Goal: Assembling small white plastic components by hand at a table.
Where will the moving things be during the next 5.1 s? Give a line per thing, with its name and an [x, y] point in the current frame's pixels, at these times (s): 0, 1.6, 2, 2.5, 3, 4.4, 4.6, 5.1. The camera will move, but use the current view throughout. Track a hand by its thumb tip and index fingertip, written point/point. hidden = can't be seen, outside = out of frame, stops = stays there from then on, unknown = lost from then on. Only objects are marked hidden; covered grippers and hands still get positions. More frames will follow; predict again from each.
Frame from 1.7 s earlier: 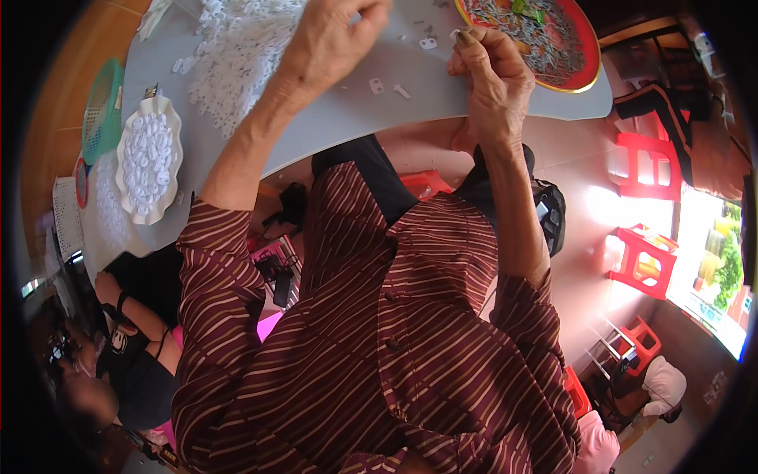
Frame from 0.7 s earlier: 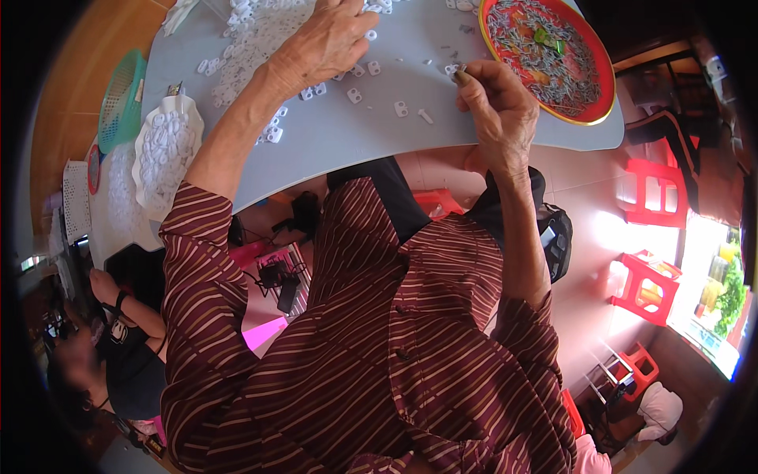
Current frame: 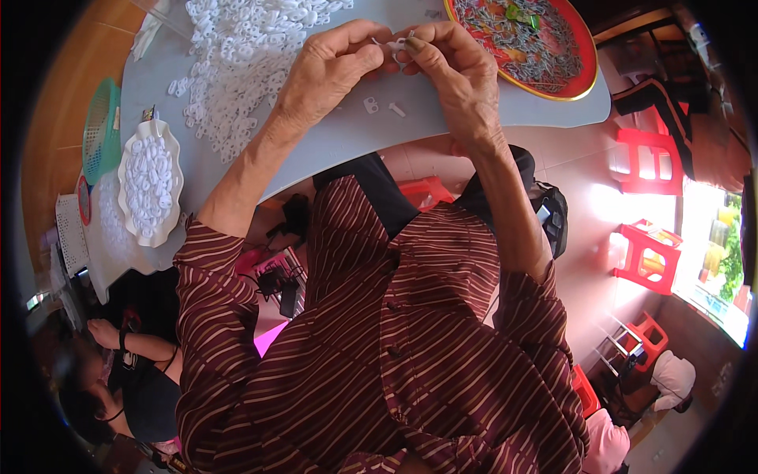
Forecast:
white oval plastic piece: hidden [397, 38] [398, 33] [394, 37] [395, 55] [388, 30] [379, 27] [386, 24]
left hand: [383, 50]/[397, 42] [382, 37]/[388, 29] [383, 38]/[386, 39] [371, 35]/[371, 35] [386, 49]/[367, 58] [377, 35]/[381, 37] [360, 18]/[377, 29] [363, 19]/[387, 30]
right hand: [412, 45]/[409, 44] [410, 52]/[407, 32] [412, 48]/[413, 26] [395, 60]/[402, 32] [391, 72]/[399, 53] [396, 59]/[400, 37] [401, 61]/[399, 46] [408, 60]/[415, 41]

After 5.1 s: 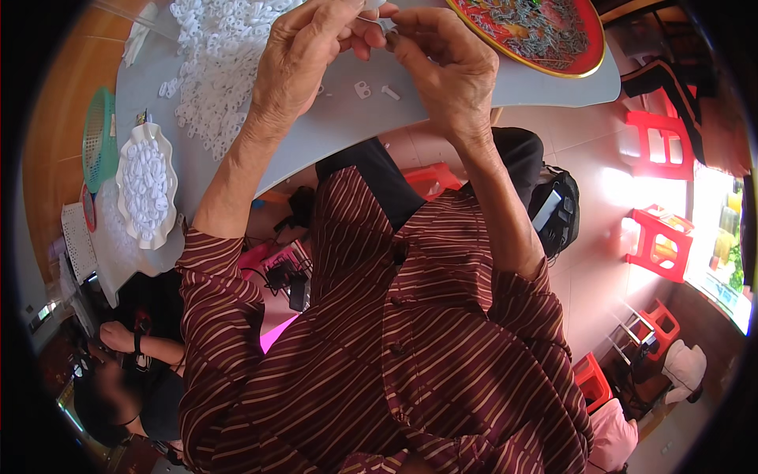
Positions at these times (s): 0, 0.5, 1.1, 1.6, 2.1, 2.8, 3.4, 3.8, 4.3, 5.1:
white plastic plate with holes: [388, 36] [386, 35] [379, 47] [386, 35] [385, 39] [383, 42] [390, 43] [391, 41] [394, 50] [400, 55]
white oval plastic piece: [372, 5] [369, 5] [373, 8] [379, 9] [381, 17] [381, 24] [393, 31] [390, 28] [394, 42] [397, 51]
left hand: [346, 0]/[374, 11] [348, 2]/[369, 15] [342, 7]/[363, 19] [350, 12]/[368, 21] [364, 21]/[371, 37] [363, 24]/[359, 33] [381, 31]/[374, 40] [376, 26]/[367, 39] [380, 35]/[368, 44] [384, 44]/[382, 56]
right hand: [400, 41]/[406, 20] [399, 43]/[407, 24] [390, 33]/[386, 23] [397, 35]/[392, 32] [393, 41]/[401, 24] [391, 46]/[399, 23] [399, 46]/[405, 23] [385, 56]/[397, 24] [383, 64]/[397, 39] [389, 67]/[403, 50]

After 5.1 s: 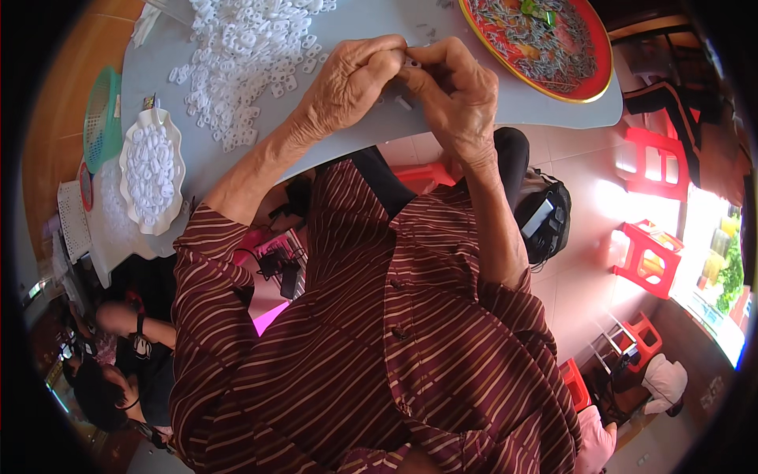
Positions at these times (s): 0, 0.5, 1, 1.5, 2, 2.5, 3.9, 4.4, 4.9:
white plastic plate with holes: [411, 63] [413, 47] hidden hidden hidden hidden hidden hidden hidden
white oval plastic piece: [409, 58] [411, 43] hidden hidden hidden hidden hidden hidden hidden
small metal spring: hidden hidden hidden hidden hidden [432, 35] [425, 49] [412, 70] [399, 70]
left hand: [397, 51]/[393, 61] [398, 48]/[395, 47] [361, 1]/[373, 10] outside/[348, 1] outside [343, 20]/[344, 20] [391, 68]/[388, 60] [364, 95]/[366, 82] [360, 97]/[362, 76]
right hand: [399, 73]/[414, 58] [415, 52]/[415, 41] outside [432, 2]/[432, 2] [423, 8]/[428, 10] [442, 42]/[436, 37] [443, 40]/[433, 42] [423, 72]/[424, 64] [406, 79]/[409, 70]

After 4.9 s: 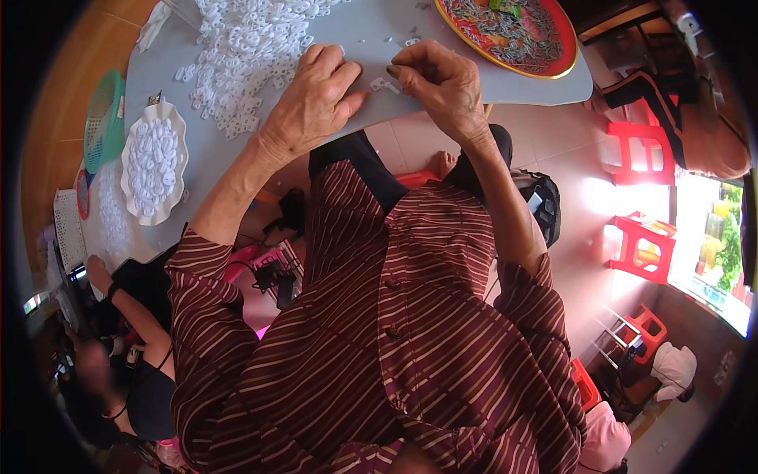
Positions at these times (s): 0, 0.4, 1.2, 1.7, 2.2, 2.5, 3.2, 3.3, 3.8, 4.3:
white plastic plate with holes: [378, 83] [382, 74] [390, 58] [391, 60] [389, 63] [390, 64] [396, 46] [397, 47] [392, 54] [391, 59]
small metal spring: [390, 66] [389, 63] [401, 50] [395, 52] [392, 55] [391, 54] hidden hidden hidden hidden
left hand: [355, 93]/[357, 73] [372, 79]/[374, 69] [383, 53]/[392, 60] [384, 55]/[392, 63] [380, 56]/[386, 66] [382, 57]/[389, 68] [380, 62]/[387, 60] [381, 64]/[388, 61] [383, 59]/[389, 55] outside
right hand: [396, 74]/[398, 66] [399, 71]/[399, 61] [409, 48]/[405, 45] [406, 52]/[405, 35] [404, 57]/[407, 36] [399, 59]/[398, 48] [401, 48]/[401, 55] [402, 49]/[402, 56] [401, 56]/[402, 56] [396, 58]/[398, 56]

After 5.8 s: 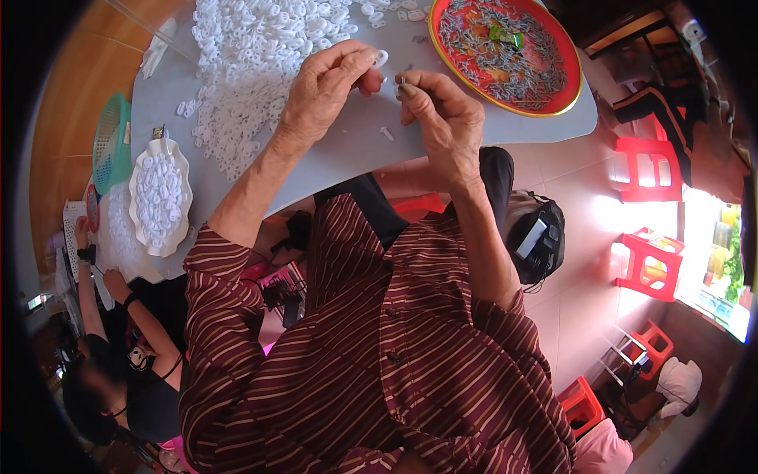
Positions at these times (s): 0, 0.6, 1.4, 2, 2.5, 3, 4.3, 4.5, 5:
white oval plastic piece: [379, 58] [392, 80] [397, 77] [400, 79] [400, 79] [398, 77] [401, 78] [401, 73] [401, 81]
left hand: [370, 54]/[377, 71] [385, 72]/[378, 83] [389, 68]/[384, 78] [393, 74]/[387, 77] stops
right hand: [402, 91]/[400, 82] [398, 96]/[405, 70] stops

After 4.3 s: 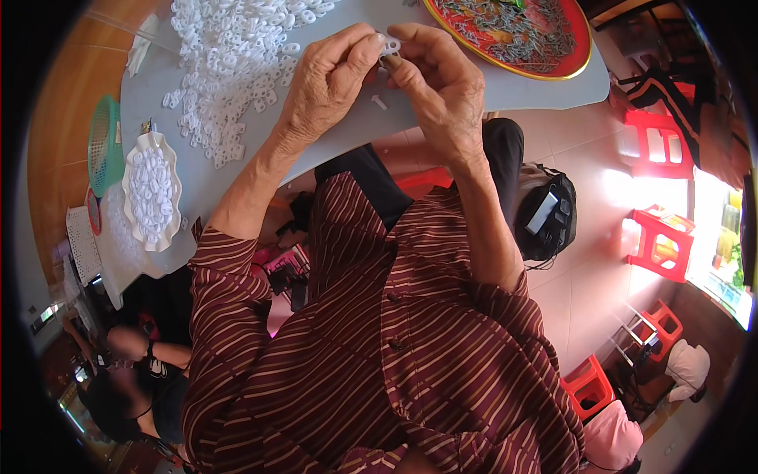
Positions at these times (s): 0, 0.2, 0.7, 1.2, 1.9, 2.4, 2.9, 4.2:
white oval plastic piece: [390, 44] [389, 38] [390, 47] [390, 55] [394, 62] [393, 63] [395, 63] hidden
left hand: [380, 41]/[374, 47] [375, 37]/[373, 40] [380, 40]/[373, 50] [378, 44]/[376, 51] [381, 53]/[382, 57] [379, 50]/[379, 65] [381, 50]/[372, 65] [371, 28]/[382, 54]
right hand: [390, 64]/[396, 34] [395, 62]/[402, 30] [390, 64]/[399, 34] [381, 74]/[392, 49] [387, 72]/[395, 58] [387, 72]/[396, 61] [385, 78]/[395, 61] outside

